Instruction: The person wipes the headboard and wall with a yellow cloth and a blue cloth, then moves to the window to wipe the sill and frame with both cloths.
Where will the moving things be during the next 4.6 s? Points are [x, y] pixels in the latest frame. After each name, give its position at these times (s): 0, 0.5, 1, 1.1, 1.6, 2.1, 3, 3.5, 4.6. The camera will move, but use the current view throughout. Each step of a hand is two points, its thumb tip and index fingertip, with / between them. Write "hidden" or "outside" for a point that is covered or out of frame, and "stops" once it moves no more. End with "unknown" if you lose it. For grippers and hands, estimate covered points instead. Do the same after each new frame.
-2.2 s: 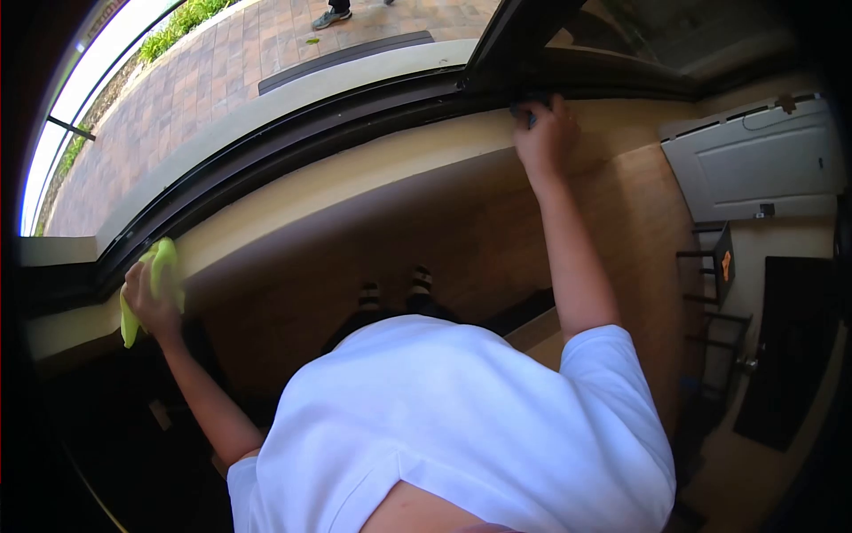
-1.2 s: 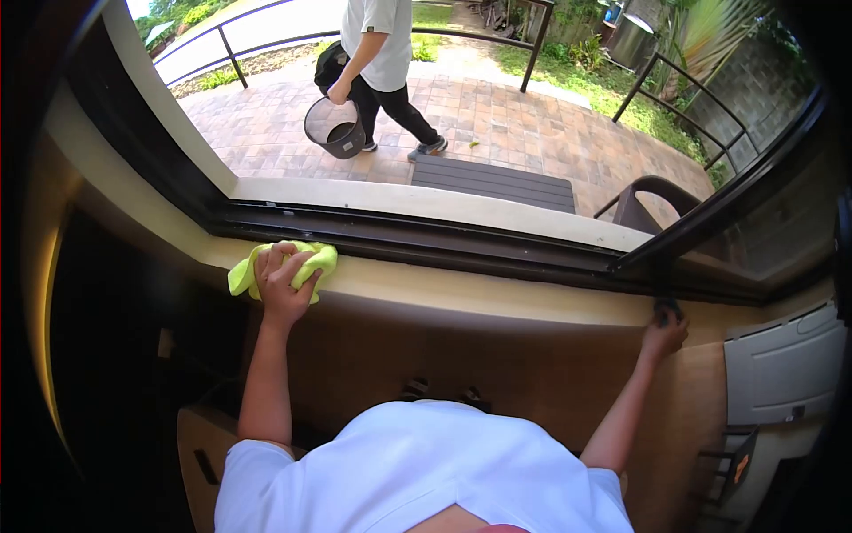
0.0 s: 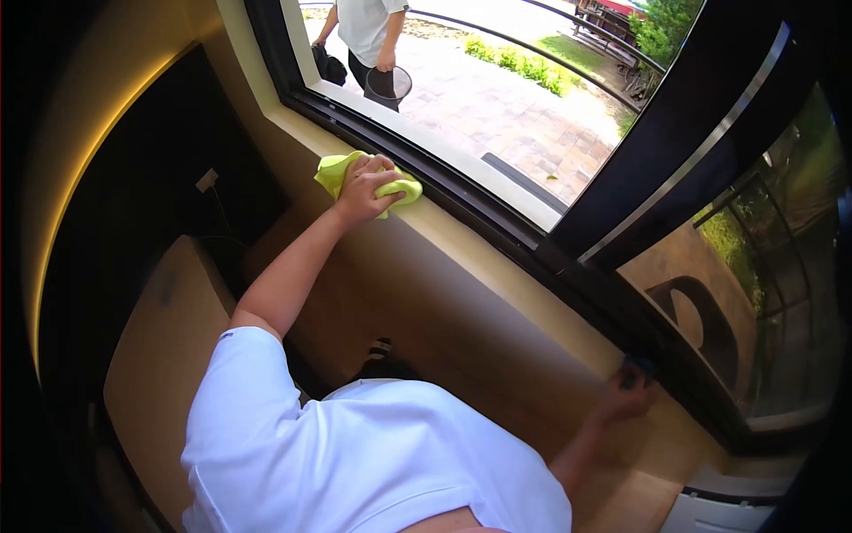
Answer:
yellow cloth: [367, 183] [466, 242] [461, 241] [462, 240] [474, 248] [474, 246] [470, 244] stops
blue cloth: [636, 370] [642, 380] [617, 369] [612, 365] [617, 351] [603, 334] [538, 323] [520, 304] [555, 328]
left hand: [403, 197]/[403, 182] [500, 283]/[505, 268] [494, 280]/[502, 266] [496, 280]/[503, 266] [504, 279]/[511, 267] [502, 277]/[511, 265] [500, 275]/[508, 264] [498, 260]/[503, 243] [499, 267]/[504, 251]
right hand: [631, 369]/[636, 368] [632, 381]/[637, 378] [603, 365]/[609, 362] [600, 363]/[605, 360] [611, 352]/[611, 351] [596, 341]/[599, 335] [535, 332]/[533, 323] [511, 313]/[509, 304] [561, 339]/[564, 334]

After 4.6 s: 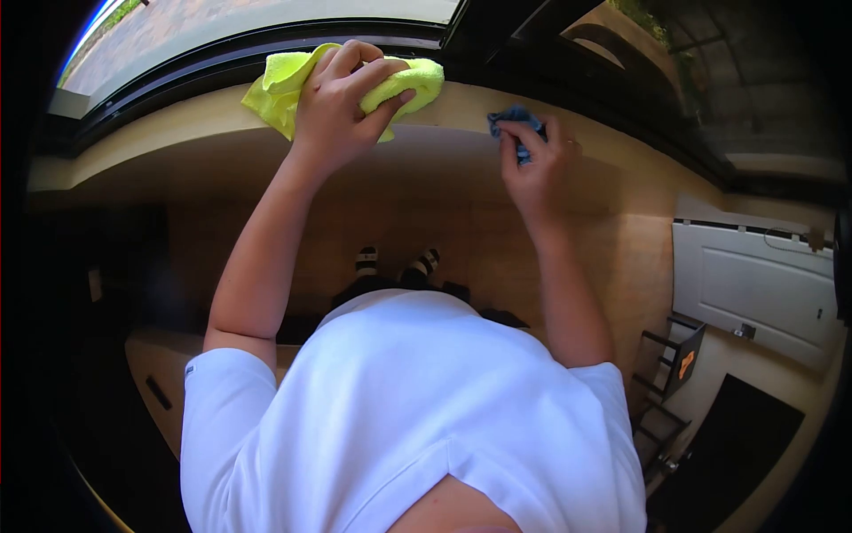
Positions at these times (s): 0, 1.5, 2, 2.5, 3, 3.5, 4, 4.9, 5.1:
yellow cloth: [342, 91] [560, 109] [547, 104] [562, 110] [534, 101] [514, 98] [603, 126] [686, 270] [660, 239]
blue cloth: [515, 129] [712, 189] [718, 197] [718, 187] [731, 207] [735, 207] [692, 271] [641, 340] [664, 319]
left hand: [408, 95]/[403, 71] [571, 112]/[567, 93] [558, 109]/[551, 91] [570, 114]/[567, 95] [545, 97]/[537, 80] [528, 90]/[517, 74] [610, 114]/[605, 100] [701, 269]/[695, 260] [674, 240]/[666, 227]
right hand: [530, 138]/[530, 131] [705, 184]/[704, 184] [715, 190]/[713, 191] [717, 184]/[716, 184] [727, 195]/[726, 193] [733, 196]/[731, 195] [696, 264]/[695, 264] [647, 334]/[643, 332] [673, 312]/[672, 306]

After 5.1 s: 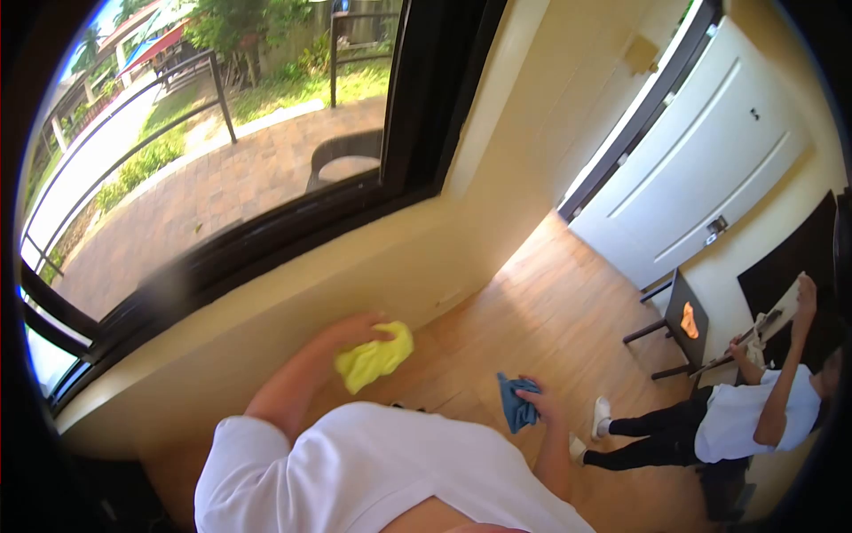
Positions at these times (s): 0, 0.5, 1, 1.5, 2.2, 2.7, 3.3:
yellow cloth: [374, 356] [279, 414] [279, 408] [384, 369] [650, 47] [678, 223] [712, 383]
blue cloth: [518, 401] outside [463, 215] [565, 357] [597, 405] [605, 441] [698, 483]
left hand: [393, 341]/[388, 328] [282, 405]/[276, 397] [274, 409]/[271, 403] [387, 348]/[388, 353] [667, 45]/[667, 33] [683, 189]/[689, 181] [719, 371]/[717, 377]
right hand: [524, 385]/[523, 376] outside [452, 212]/[452, 196] [578, 350]/[578, 344] [618, 406]/[612, 404] [624, 448]/[619, 450] [711, 489]/[707, 498]

